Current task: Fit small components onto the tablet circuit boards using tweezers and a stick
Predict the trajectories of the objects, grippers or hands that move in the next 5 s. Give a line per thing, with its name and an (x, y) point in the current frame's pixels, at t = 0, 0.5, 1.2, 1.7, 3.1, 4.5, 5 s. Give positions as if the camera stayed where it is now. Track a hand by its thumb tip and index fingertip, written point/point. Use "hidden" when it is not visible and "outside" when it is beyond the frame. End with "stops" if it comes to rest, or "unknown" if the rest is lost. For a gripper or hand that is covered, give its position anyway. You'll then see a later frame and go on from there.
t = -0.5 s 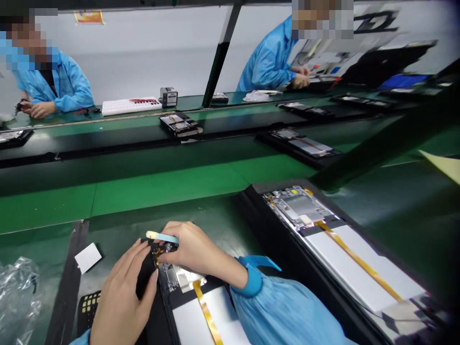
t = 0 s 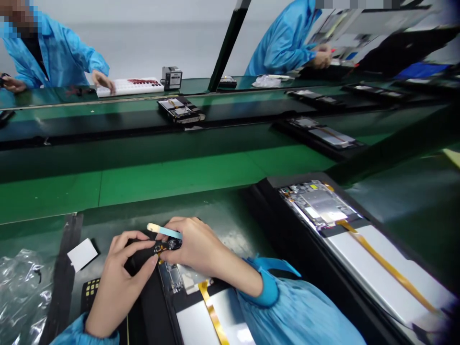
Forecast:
light blue tweezers with a yellow end: (168, 232) (165, 228) (165, 228) (166, 225) (159, 239) hidden hidden
black sheet of small adhesive pads: (111, 321) (111, 321) (111, 321) (111, 321) (111, 321) outside outside
left hand: (152, 254)/(155, 246) (155, 253)/(155, 247) (155, 252)/(155, 246) (157, 251)/(155, 247) (139, 262)/(143, 246) (120, 333)/outside (121, 329)/outside

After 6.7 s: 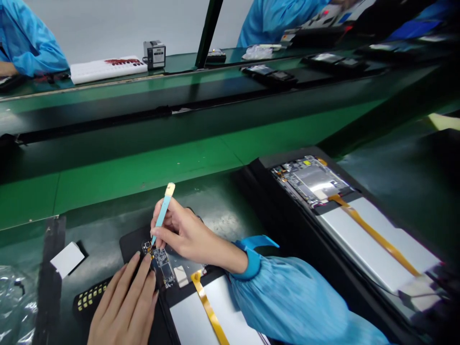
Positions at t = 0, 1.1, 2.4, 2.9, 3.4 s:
light blue tweezers with a yellow end: (162, 215) (166, 205) hidden hidden (208, 236)
small white square backing sheet: (68, 260) (68, 260) hidden hidden (153, 312)
left hand: (145, 293)/(152, 273) (64, 255)/(48, 247) unknown
right hand: (153, 232)/(158, 222) (154, 211)/(162, 200) unknown

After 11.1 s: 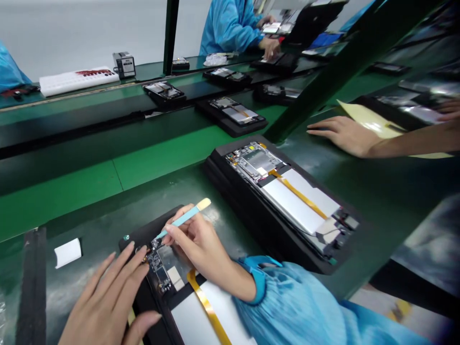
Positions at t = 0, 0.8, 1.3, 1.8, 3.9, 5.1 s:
light blue tweezers with a yellow end: (183, 218) (186, 218) (157, 242) (152, 242) (150, 238) (151, 228)
left hand: (158, 308)/(151, 265) (178, 307)/(160, 262) (136, 272)/(131, 259) (138, 258)/(139, 257) (104, 288)/(103, 266) (139, 256)/(139, 251)
right hand: (166, 224)/(173, 225) (172, 220)/(179, 221) (153, 253)/(144, 249) (145, 250)/(144, 250) (149, 255)/(148, 250) (150, 251)/(145, 250)

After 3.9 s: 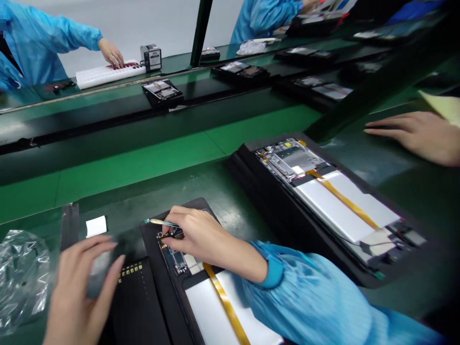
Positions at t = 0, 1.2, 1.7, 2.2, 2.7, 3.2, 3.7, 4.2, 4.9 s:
light blue tweezers with a yellow end: (168, 223) (170, 215) (166, 227) (166, 228) (161, 232) (192, 231) (174, 278) (185, 298) (188, 218)
black sheet of small adhesive pads: (137, 305) (137, 305) (137, 305) (137, 305) (137, 305) (137, 305) (140, 319) (143, 323) (127, 306)
left hand: (127, 258)/(128, 239) (158, 237)/(158, 234) (157, 236)/(158, 233) (157, 236)/(157, 234) (157, 237)/(157, 234) (124, 288)/(123, 260) (138, 285)/(134, 283) (136, 292)/(136, 294) (121, 280)/(120, 269)
right hand: (167, 238)/(166, 234) (168, 235)/(163, 233) (166, 237)/(165, 233) (162, 236)/(163, 231) (161, 237)/(164, 231) (177, 207)/(181, 248) (153, 283)/(148, 284) (160, 296)/(151, 303) (164, 228)/(174, 224)

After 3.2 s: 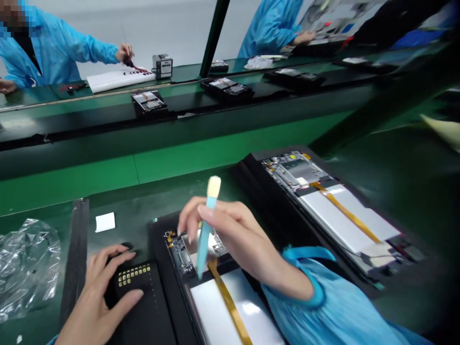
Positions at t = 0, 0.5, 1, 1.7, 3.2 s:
light blue tweezers with a yellow end: (207, 227) (184, 273) (193, 292) (200, 217) (185, 209)
black sheet of small adhesive pads: (141, 307) (146, 314) (149, 318) (134, 300) (125, 269)
left hand: (130, 283)/(130, 256) (145, 280)/(141, 278) (143, 287)/(143, 288) (129, 275)/(127, 264) (174, 271)/(174, 261)
right hand: (194, 205)/(195, 243) (163, 277)/(160, 276) (168, 291)/(161, 294) (176, 225)/(186, 222) (178, 218)/(177, 208)

